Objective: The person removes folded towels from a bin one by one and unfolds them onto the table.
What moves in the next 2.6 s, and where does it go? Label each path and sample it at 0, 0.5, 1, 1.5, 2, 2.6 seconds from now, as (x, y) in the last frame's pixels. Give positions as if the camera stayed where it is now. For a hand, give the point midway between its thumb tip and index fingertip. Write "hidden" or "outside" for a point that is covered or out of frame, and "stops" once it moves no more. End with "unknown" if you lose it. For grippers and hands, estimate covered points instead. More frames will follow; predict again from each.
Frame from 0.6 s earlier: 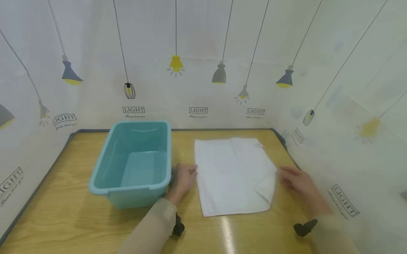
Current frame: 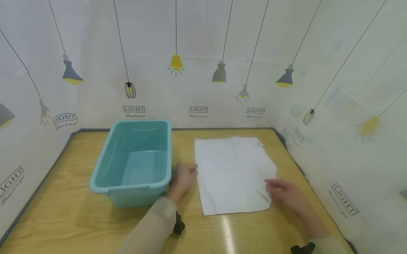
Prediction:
right hand: (263, 181) (258, 187) (259, 187) (275, 186) (284, 195) (289, 203)

